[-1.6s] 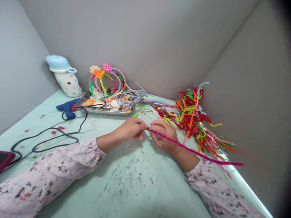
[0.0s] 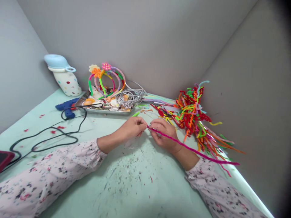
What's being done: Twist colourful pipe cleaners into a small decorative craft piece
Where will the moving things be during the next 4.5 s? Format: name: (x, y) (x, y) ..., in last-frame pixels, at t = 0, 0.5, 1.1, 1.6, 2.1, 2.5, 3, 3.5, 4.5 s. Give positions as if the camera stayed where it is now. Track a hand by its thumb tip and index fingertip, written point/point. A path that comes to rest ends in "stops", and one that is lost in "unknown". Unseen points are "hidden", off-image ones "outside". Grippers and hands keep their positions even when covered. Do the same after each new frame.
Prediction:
long magenta pipe cleaner: (191, 149) (193, 142) (196, 127) (189, 117) (181, 110) (166, 102) (163, 99) (162, 101) (151, 108)

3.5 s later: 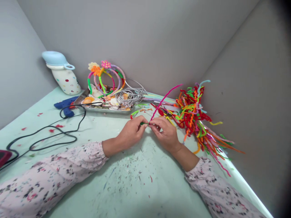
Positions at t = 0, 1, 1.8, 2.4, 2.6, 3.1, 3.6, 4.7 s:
long magenta pipe cleaner: (162, 100) (152, 108) (151, 108) (150, 108) (150, 108) (150, 105) (150, 105) (150, 110)

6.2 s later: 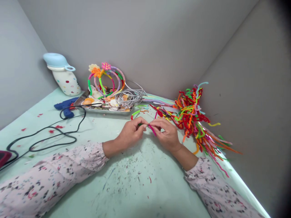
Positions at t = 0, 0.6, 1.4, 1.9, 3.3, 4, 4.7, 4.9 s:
long magenta pipe cleaner: (154, 131) (155, 133) (152, 128) (170, 140) (177, 124) (174, 120) (165, 112) (162, 112)
thin wire headband partly wrapped in green and red: (143, 125) (143, 125) (139, 121) (136, 118) (143, 126) (144, 127) stops
left hand: (147, 126)/(148, 128) (146, 126)/(148, 128) (145, 122)/(144, 122) (141, 119)/(141, 119) (145, 128)/(147, 128) (146, 129)/(146, 130) (145, 131)/(146, 131) (145, 132)/(146, 131)
right hand: (152, 126)/(149, 125) (152, 126)/(149, 125) (155, 131)/(156, 126) (150, 127)/(148, 120) (150, 126)/(149, 128) (150, 126)/(149, 129) (149, 126)/(153, 132) (149, 127)/(153, 133)

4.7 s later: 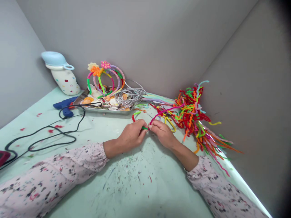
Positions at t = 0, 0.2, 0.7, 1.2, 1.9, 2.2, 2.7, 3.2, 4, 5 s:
long magenta pipe cleaner: (165, 111) (163, 111) (160, 107) (159, 103) (156, 105) (153, 110) (155, 113) (155, 113) (156, 116) (155, 118)
right hand: (149, 126)/(153, 131) (150, 127)/(153, 132) (151, 124)/(151, 125) (149, 126)/(148, 124) (149, 126)/(147, 124) (149, 126)/(148, 125) (148, 125)/(148, 125) (149, 126)/(149, 125) (150, 126)/(149, 126) (150, 127)/(149, 128)

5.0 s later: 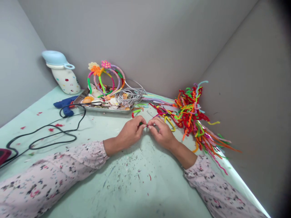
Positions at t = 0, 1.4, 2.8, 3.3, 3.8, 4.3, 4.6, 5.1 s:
long magenta pipe cleaner: (155, 117) (148, 126) (149, 127) (159, 147) (156, 145) (162, 152) (170, 150) (178, 128)
thin wire headband partly wrapped in green and red: (143, 124) (143, 123) (143, 123) (139, 118) (142, 122) stops
left hand: (144, 125)/(145, 127) (145, 125)/(148, 125) (146, 123)/(148, 126) (143, 119)/(145, 121) (146, 123)/(148, 126) stops
right hand: (150, 126)/(148, 127) (151, 124)/(149, 128) (151, 125)/(151, 122) (147, 133)/(149, 117) (151, 127)/(149, 123) (150, 126)/(149, 123) (150, 126)/(149, 124) (149, 126)/(150, 126)

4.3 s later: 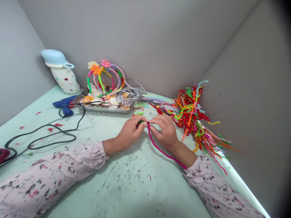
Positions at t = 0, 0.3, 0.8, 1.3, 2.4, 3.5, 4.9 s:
long magenta pipe cleaner: (162, 151) (170, 150) (178, 127) (173, 117) (158, 111) (156, 113) (149, 110)
right hand: (150, 126)/(149, 123) (150, 126)/(149, 124) (149, 126)/(149, 126) (148, 125)/(149, 125) (150, 123)/(152, 127) (149, 124)/(152, 129) (148, 126)/(148, 124)

